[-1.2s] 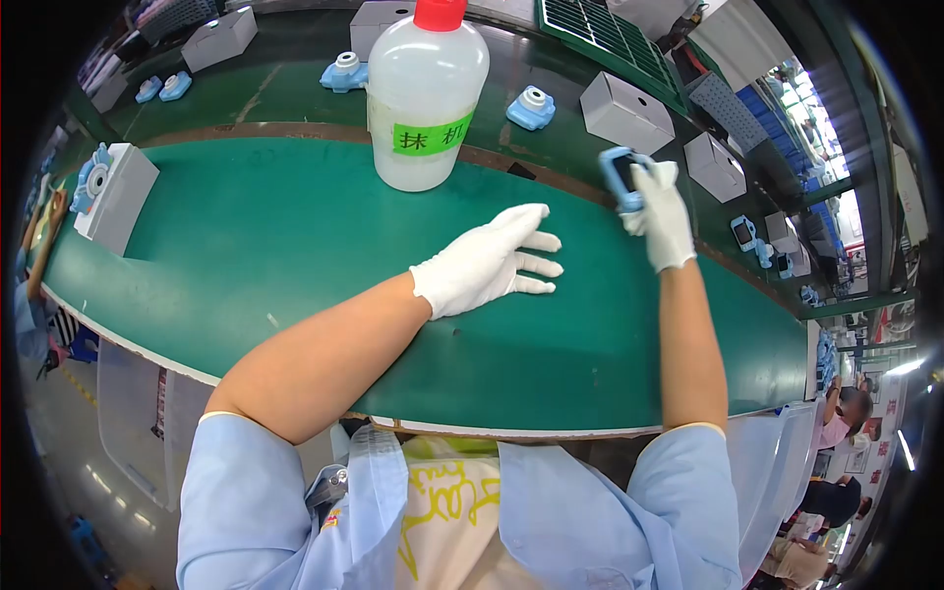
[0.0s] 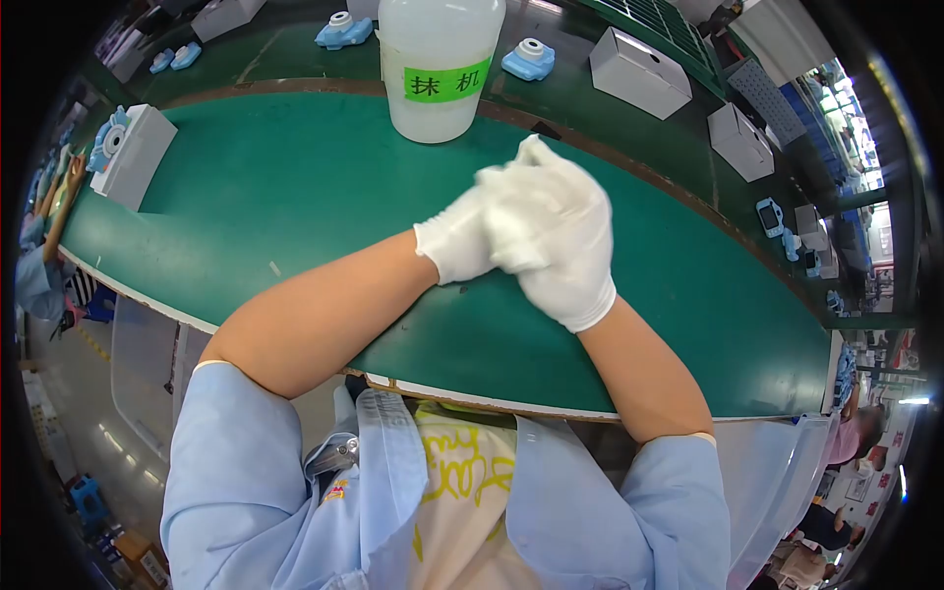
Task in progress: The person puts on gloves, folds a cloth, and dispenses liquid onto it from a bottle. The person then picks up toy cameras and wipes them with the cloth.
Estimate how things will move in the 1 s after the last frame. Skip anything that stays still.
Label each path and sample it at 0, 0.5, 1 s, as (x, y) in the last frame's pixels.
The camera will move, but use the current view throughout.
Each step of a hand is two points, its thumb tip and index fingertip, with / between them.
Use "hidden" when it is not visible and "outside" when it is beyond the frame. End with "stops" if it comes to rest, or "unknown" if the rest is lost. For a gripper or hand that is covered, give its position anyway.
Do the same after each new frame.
blue toy camera: hidden (530, 198) (569, 214)
white cloth: (524, 206) (592, 186) (619, 168)
left hand: (558, 222)/(573, 207) (561, 174)/(565, 164) (586, 262)/(597, 172)
right hand: (509, 210)/(507, 179) (546, 169)/(534, 136) (595, 170)/(578, 153)

